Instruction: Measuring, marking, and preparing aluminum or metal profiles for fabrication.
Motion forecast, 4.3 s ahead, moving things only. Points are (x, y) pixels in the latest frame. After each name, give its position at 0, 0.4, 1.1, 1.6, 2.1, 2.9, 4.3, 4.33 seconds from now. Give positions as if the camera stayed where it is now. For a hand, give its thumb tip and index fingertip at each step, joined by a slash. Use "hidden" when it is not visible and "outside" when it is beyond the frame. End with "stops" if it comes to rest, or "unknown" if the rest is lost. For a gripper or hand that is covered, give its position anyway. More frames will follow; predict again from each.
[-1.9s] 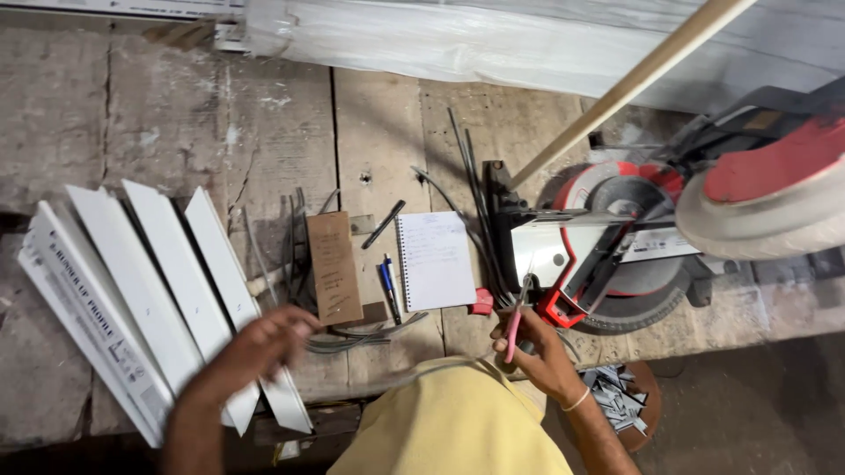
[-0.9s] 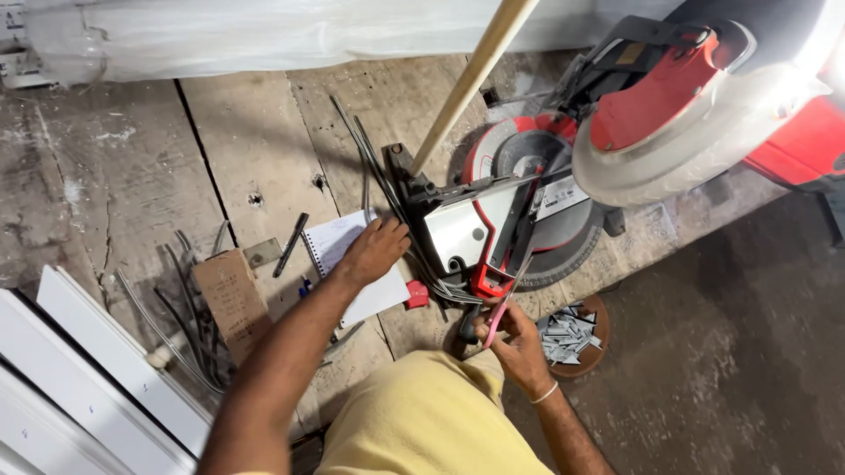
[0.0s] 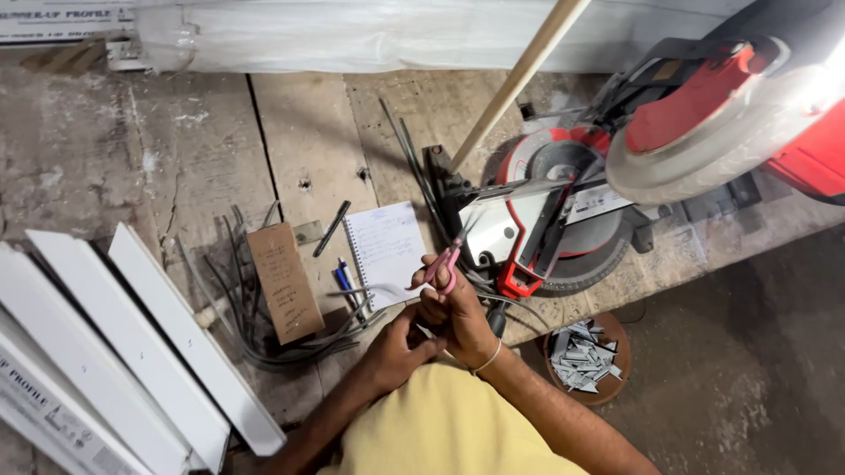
pink-handled scissors: (453, 252) (510, 266) (453, 328) (437, 329) (455, 322) (497, 296) (437, 318) (436, 315)
gray rubber gasket strip: (403, 293) (448, 357) (420, 326) (416, 324) (409, 339) hidden hidden hidden
gray rubber gasket strip: hidden hidden hidden hidden hidden (421, 224) (409, 269) (410, 267)
left hand: (443, 350)/(435, 316) (439, 356)/(447, 365) (410, 329)/(418, 323) (415, 331)/(416, 320) (397, 330)/(400, 328) (414, 222)/(411, 223) (409, 315)/(403, 294) (412, 321)/(411, 300)
right hand: (446, 272)/(428, 262) (506, 276)/(486, 269) (443, 363)/(448, 312) (440, 361)/(437, 309) (443, 349)/(442, 319) (477, 322)/(481, 295) (432, 330)/(429, 301) (432, 328)/(429, 299)

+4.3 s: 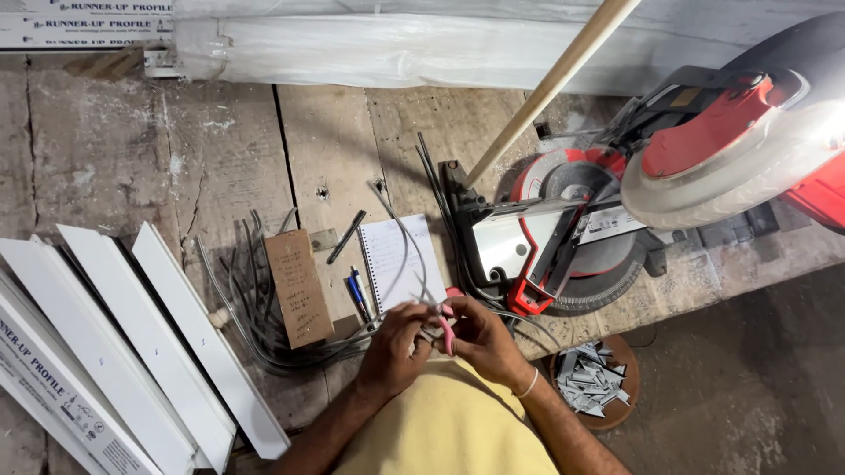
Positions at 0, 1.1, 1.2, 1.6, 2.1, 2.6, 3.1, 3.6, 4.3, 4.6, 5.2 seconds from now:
pink-handled scissors: (445, 326) (441, 326) (439, 327) (436, 327) (465, 312) (489, 301) (540, 317) (519, 300) (409, 320) (413, 327) (451, 302)
gray rubber gasket strip: (421, 277) (445, 306) (444, 305) (444, 309) (405, 324) hidden hidden hidden hidden hidden hidden
gray rubber gasket strip: hidden hidden hidden hidden hidden hidden (438, 240) (419, 268) (355, 280) (307, 284) (392, 318)
left hand: (422, 331)/(422, 310) (420, 314)/(422, 307) (421, 316)/(422, 308) (423, 323)/(419, 315) (359, 323)/(364, 323) (302, 214)/(279, 199) (446, 236)/(445, 239) (425, 262)/(426, 267) (343, 264)/(350, 266) (241, 230)/(254, 228) (345, 282)/(362, 289)
right hand: (441, 339)/(439, 309) (433, 373)/(433, 317) (432, 373)/(433, 319) (431, 367)/(436, 323) (448, 343)/(449, 311) (471, 329)/(475, 299) (512, 337)/(519, 314) (490, 321)/(500, 293) (406, 358)/(399, 329) (412, 364)/(411, 340) (439, 333)/(442, 290)

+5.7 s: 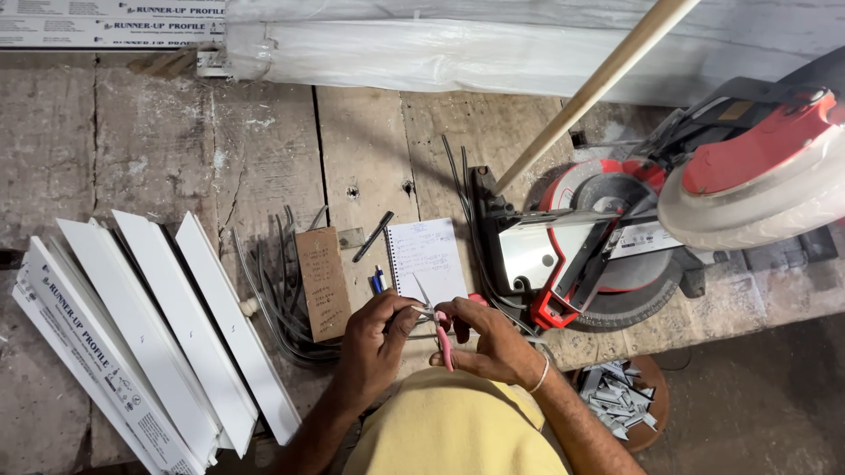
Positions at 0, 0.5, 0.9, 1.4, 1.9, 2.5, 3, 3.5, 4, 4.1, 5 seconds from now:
pink-handled scissors: (438, 325) (440, 325) (504, 308) (534, 314) (531, 314) (558, 323) (537, 316) (479, 337) (477, 342) (497, 307) (444, 325)
gray rubber gasket strip: (422, 317) (433, 314) (305, 347) (355, 296) (348, 345) hidden hidden hidden hidden hidden hidden
gray rubber gasket strip: hidden hidden hidden hidden hidden (475, 255) (488, 297) (421, 282) (405, 295) (418, 300) (442, 309)
left hand: (417, 311)/(418, 311) (420, 315)/(417, 317) (294, 305)/(293, 317) (381, 229)/(368, 209) (363, 372)/(364, 375) (480, 260)/(473, 264) (481, 296)/(478, 293) (384, 241)/(389, 239) (341, 236)/(353, 231) (368, 255)/(376, 250) (429, 313)/(432, 311)
right hand: (433, 366)/(436, 318) (435, 362)/(439, 325) (483, 337)/(488, 301) (510, 336)/(520, 307) (505, 340)/(514, 310) (531, 344)/(541, 315) (507, 332)/(522, 298) (466, 360)/(470, 330) (473, 355)/(480, 319) (481, 333)/(494, 295) (435, 360)/(440, 314)

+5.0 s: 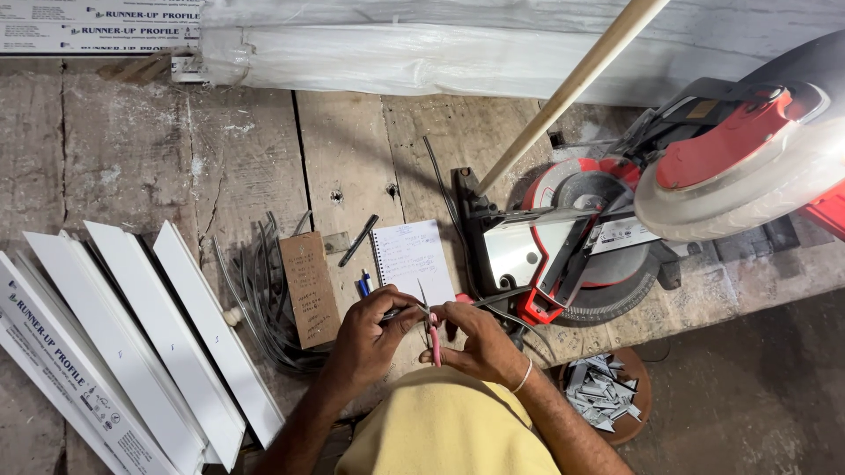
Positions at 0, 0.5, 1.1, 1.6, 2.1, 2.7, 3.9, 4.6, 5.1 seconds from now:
pink-handled scissors: (432, 326) (478, 304) (550, 316) (584, 337) (497, 325) (433, 346) (521, 302) (522, 292) (477, 319)
gray rubber gasket strip: (429, 310) (356, 384) hidden hidden hidden hidden hidden hidden hidden
gray rubber gasket strip: hidden hidden (486, 297) (495, 307) (473, 301) (417, 315) (459, 318) (392, 256) (427, 319)
left hand: (417, 315)/(419, 313) (297, 330)/(294, 336) (459, 273)/(457, 268) (499, 328)/(501, 324) (470, 330)/(462, 328) (426, 359)/(424, 336) (442, 321)/(466, 333) (324, 311)/(364, 272) (420, 328)/(431, 323)
right hand: (424, 361)/(428, 315) (457, 340)/(462, 302) (521, 337)/(533, 311) (555, 343)/(571, 322) (474, 351)/(481, 314) (425, 374)/(426, 324) (480, 310)/(493, 283) (490, 317)/(505, 286) (442, 354)/(454, 299)

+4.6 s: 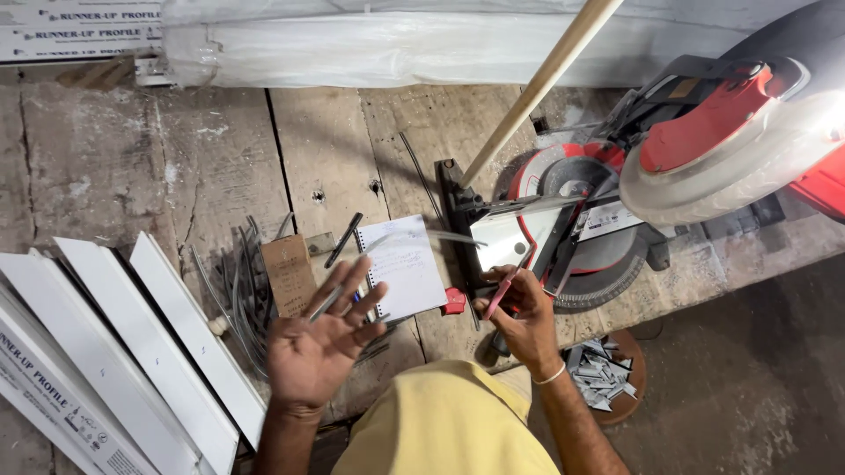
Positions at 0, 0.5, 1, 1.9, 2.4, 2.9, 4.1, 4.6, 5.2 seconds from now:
pink-handled scissors: (507, 281) (461, 311) (438, 336) (442, 333) (479, 314) (535, 325) (403, 359) (412, 354) (425, 359)
gray rubber gasket strip: (370, 251) (409, 314) (406, 310) (411, 349) (305, 360) hidden hidden hidden hidden
gray rubber gasket strip: (440, 219) (440, 219) (440, 219) (440, 219) (440, 219) (440, 219) (392, 338) (401, 348) (405, 356)
left hand: (302, 310)/(342, 268) (402, 322)/(413, 316) (394, 319)/(405, 307) (402, 340)/(401, 336) (242, 242)/(220, 238) (440, 274)/(442, 273) (381, 334)/(403, 317) (404, 341)/(415, 328) (400, 343)/(407, 340)
right hand: (475, 308)/(490, 276) (426, 348)/(436, 291) (428, 365)/(432, 316) (436, 358)/(439, 329) (460, 343)/(468, 303) (503, 346)/(517, 314) (407, 376)/(393, 353) (412, 370)/(403, 340) (423, 399)/(421, 337)

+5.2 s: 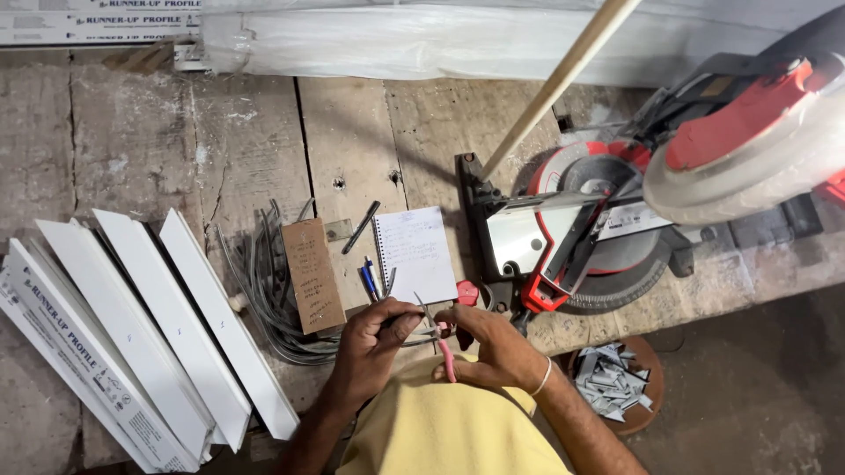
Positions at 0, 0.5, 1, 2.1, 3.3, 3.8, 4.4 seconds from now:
pink-handled scissors: (440, 339) (438, 334) (439, 333) (481, 307) hidden hidden hidden
gray rubber gasket strip: (420, 336) (423, 329) (419, 315) (270, 340) (420, 298) (437, 304) (418, 305)
white mitered profile piece: (178, 327) (178, 327) (178, 327) (178, 327) (154, 301) (155, 318) (246, 300)
left hand: (415, 320)/(422, 319) (420, 330)/(424, 325) (420, 334)/(423, 328) (243, 288)/(245, 289) (239, 317)/(197, 317) (220, 324)/(193, 331) (248, 301)/(268, 289)
right hand: (436, 378)/(436, 318) (434, 369)/(434, 310) (441, 352)/(443, 323) (482, 313)/(495, 300) (446, 307)/(440, 296) (439, 316)/(438, 305) (432, 316)/(429, 307)

